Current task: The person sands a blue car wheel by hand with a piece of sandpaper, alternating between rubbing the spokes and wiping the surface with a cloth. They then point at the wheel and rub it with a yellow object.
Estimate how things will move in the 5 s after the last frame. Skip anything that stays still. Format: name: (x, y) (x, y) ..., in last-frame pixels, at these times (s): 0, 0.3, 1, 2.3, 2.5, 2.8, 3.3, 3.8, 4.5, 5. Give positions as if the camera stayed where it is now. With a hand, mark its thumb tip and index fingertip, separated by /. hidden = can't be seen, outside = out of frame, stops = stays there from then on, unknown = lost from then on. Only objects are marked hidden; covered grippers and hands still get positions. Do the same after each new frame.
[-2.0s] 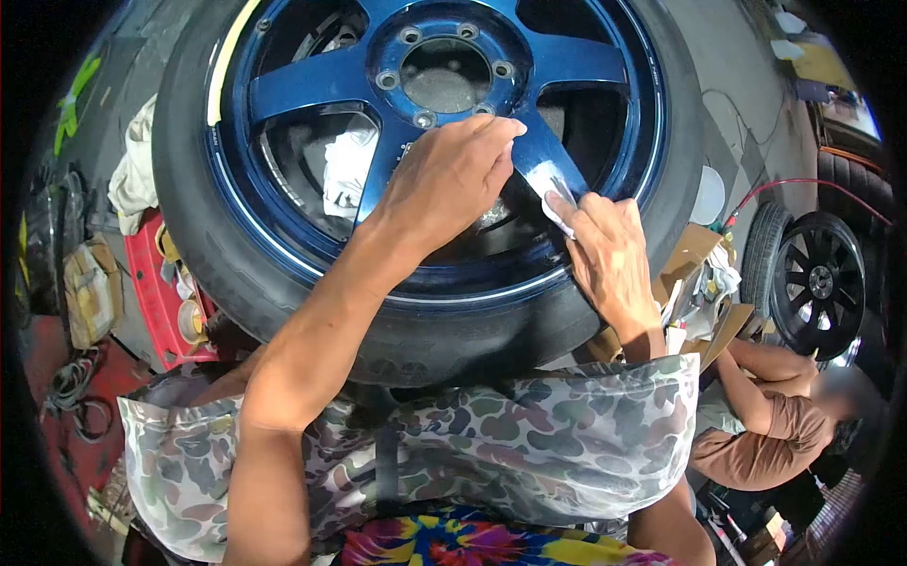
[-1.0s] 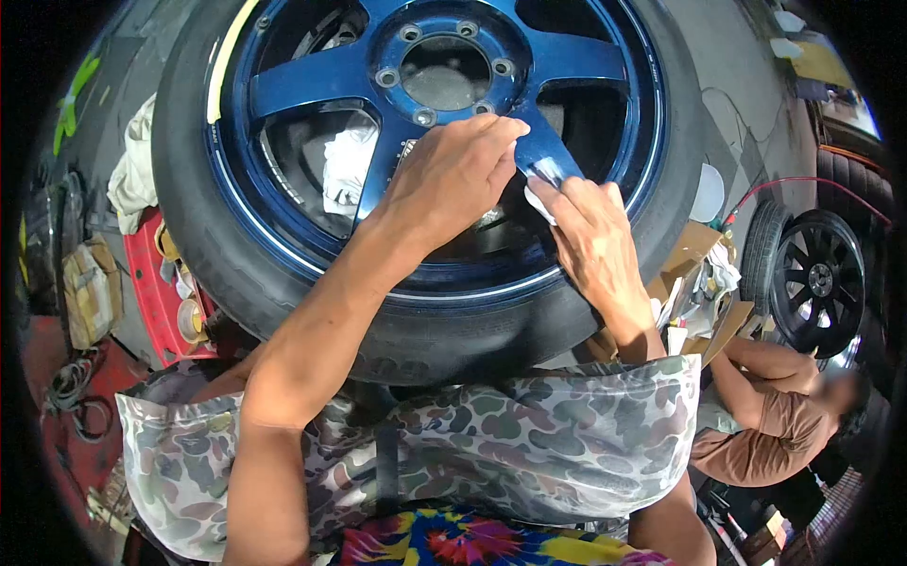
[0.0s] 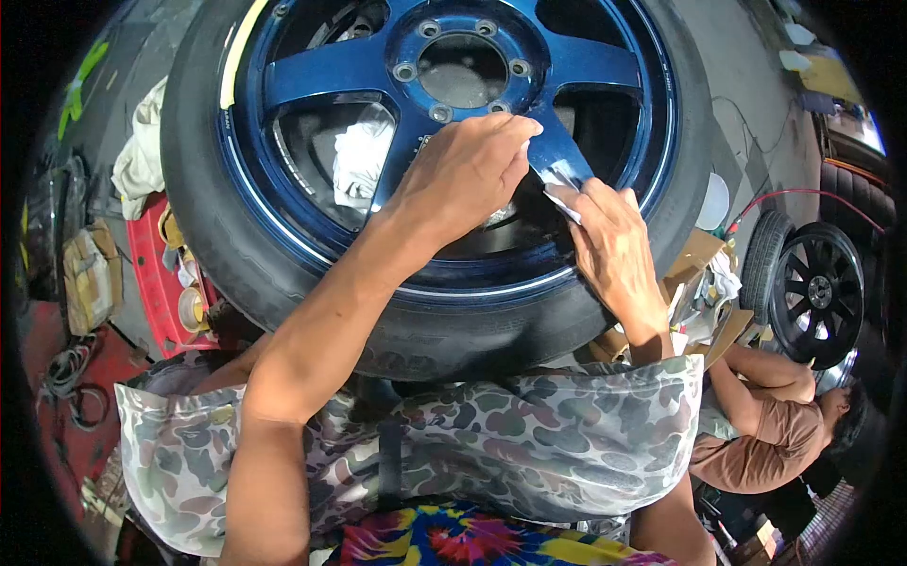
purple sandpaper disc: (563, 204) (560, 184) (560, 185) (646, 198) (650, 193) (648, 185) (653, 193) (652, 208) stops
left hand: (521, 143)/(530, 124) (523, 144)/(534, 123) (520, 142)/(532, 122) (481, 209)/(529, 140) (488, 228)/(553, 177) (480, 214)/(530, 145) (491, 214)/(564, 177) (487, 216)/(555, 167) (490, 178)/(547, 114) (500, 198)/(582, 162)
right hand: (568, 217)/(557, 188) (571, 206)/(561, 173) (565, 212)/(553, 176) (652, 189)/(639, 179) (656, 185)/(644, 175) (652, 180)/(642, 165) (658, 186)/(650, 174) (649, 197)/(656, 201) stops

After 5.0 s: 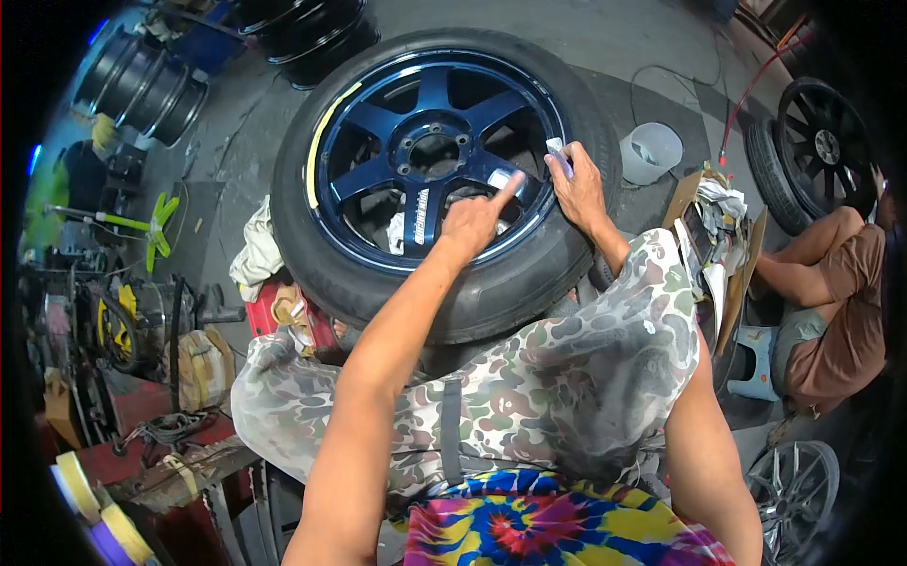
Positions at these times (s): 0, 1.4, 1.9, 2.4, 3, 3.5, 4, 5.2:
purple sandpaper disc: (560, 157) (537, 172) (527, 180) (529, 177) (534, 175) (527, 182) (527, 184) (519, 194)
left hand: (483, 214)/(514, 167) (498, 184)/(469, 170) (488, 179)/(448, 145) (495, 184)/(455, 143) (496, 185)/(457, 144) (485, 181)/(446, 145) (486, 180)/(448, 145) (458, 146)/(437, 135)
right hand: (550, 153)/(563, 154) (530, 180)/(527, 168) (520, 188)/(515, 176) (522, 184)/(517, 171) (523, 182)/(529, 172) (518, 188)/(522, 178) (517, 191)/(523, 182) (516, 206)/(514, 189)

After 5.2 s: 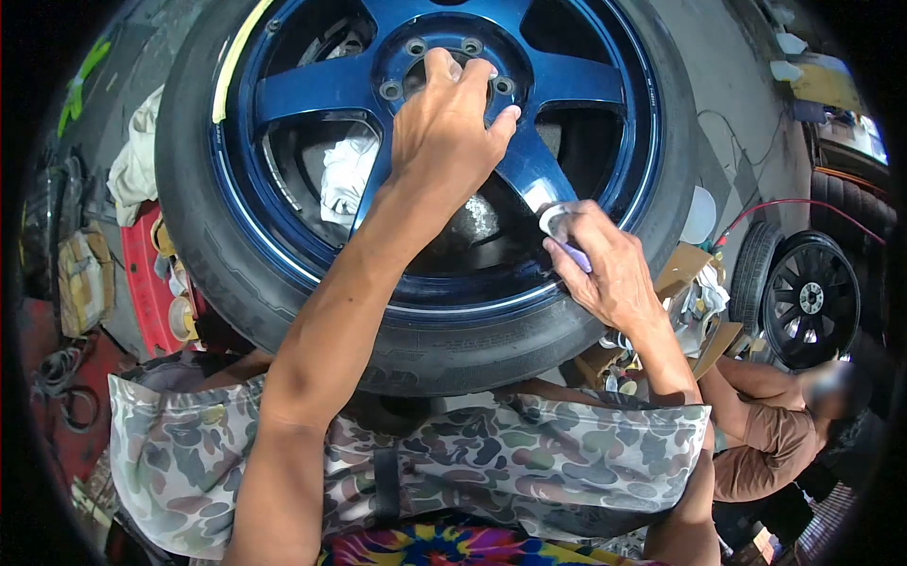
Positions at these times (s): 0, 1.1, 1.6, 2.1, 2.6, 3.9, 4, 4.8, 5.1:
purple sandpaper disc: (565, 238) (546, 221) (538, 208) (543, 210) (545, 209) (538, 204) (543, 213) (550, 204) (558, 201)
left hand: (514, 109)/(488, 69) (518, 165)/(505, 108) (518, 162)/(508, 102) (518, 166)/(504, 106) (518, 164)/(504, 103) (521, 164)/(511, 108) stops
right hand: (550, 249)/(564, 230) (547, 236)/(540, 206) (545, 230)/(540, 200) (546, 226)/(540, 198) (551, 230)/(544, 198) (546, 225)/(535, 193) (549, 232)/(540, 200) (552, 227)/(542, 196) (560, 220)/(553, 186)

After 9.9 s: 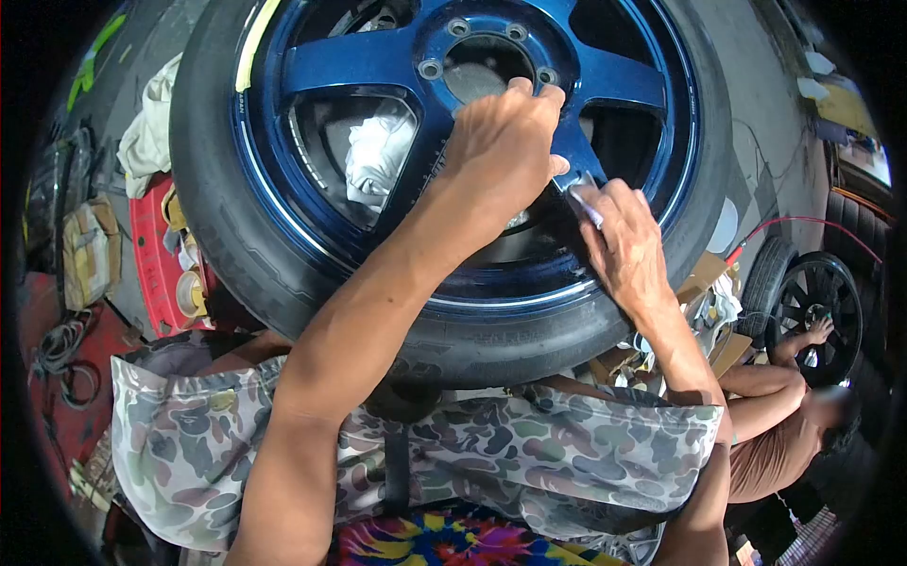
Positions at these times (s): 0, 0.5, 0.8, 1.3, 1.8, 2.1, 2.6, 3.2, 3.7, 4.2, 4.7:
purple sandpaper disc: (585, 204) (594, 207) (594, 200) (593, 203) (577, 209) (592, 196) (592, 195) (576, 209) (586, 230) (645, 204) (645, 202)
left hand: (558, 157)/(552, 99) (558, 157)/(552, 101) (558, 156)/(552, 101) (554, 153)/(549, 96) (558, 153)/(552, 98) (555, 155)/(550, 100) (557, 157)/(552, 102) (556, 155)/(552, 98) (554, 164)/(535, 108) (565, 186)/(524, 155) (566, 189)/(535, 161)
right hand: (585, 218)/(581, 189) (590, 222)/(587, 192) (592, 214)/(588, 185) (592, 215)/(589, 190) (578, 224)/(571, 193) (589, 211)/(584, 180) (590, 211)/(585, 180) (576, 224)/(570, 194) (580, 235)/(574, 215) (636, 190)/(630, 187) (640, 185)/(627, 184)

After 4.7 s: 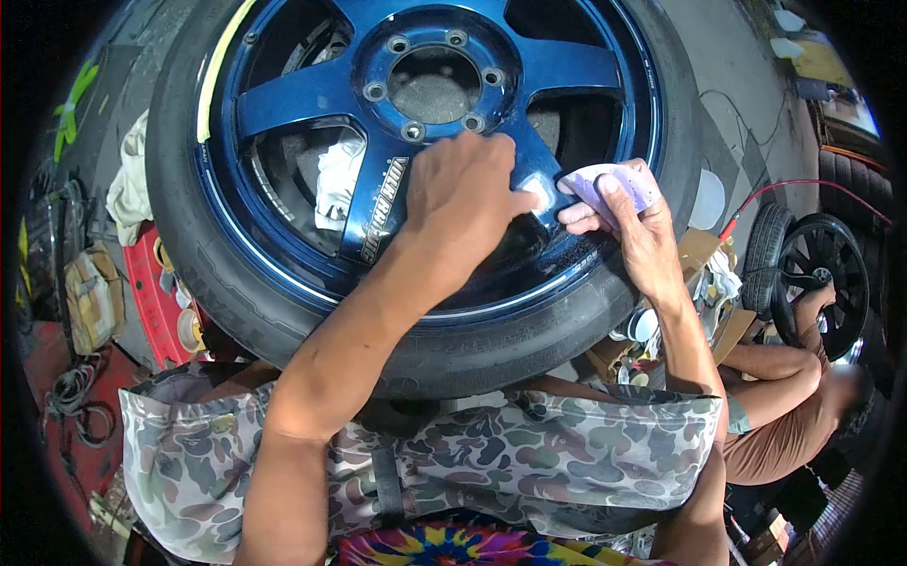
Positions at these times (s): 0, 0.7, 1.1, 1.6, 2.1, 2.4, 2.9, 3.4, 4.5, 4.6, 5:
purple sandpaper disc: (609, 190) (583, 206) (573, 195) (575, 177) (622, 195) (612, 208) (590, 184) (584, 203) (563, 195) (578, 194) (581, 191)
left hand: (527, 189)/(490, 165) (521, 178)/(481, 154) (518, 172)/(485, 145) (521, 173)/(500, 150) (481, 253)/(549, 196) (479, 254)/(551, 197) (553, 184)/(548, 187) (567, 204)/(563, 188) (514, 170)/(519, 158) (509, 198)/(514, 186) (498, 244)/(536, 194)
right hand: (602, 173)/(589, 174) (557, 200)/(570, 194) (547, 190)/(567, 190) (549, 171)/(570, 170) (600, 179)/(618, 190) (582, 195)/(606, 200) (594, 189)/(608, 172) (583, 213)/(586, 200) (566, 214)/(556, 191) (577, 208)/(569, 188) (578, 207)/(572, 186)

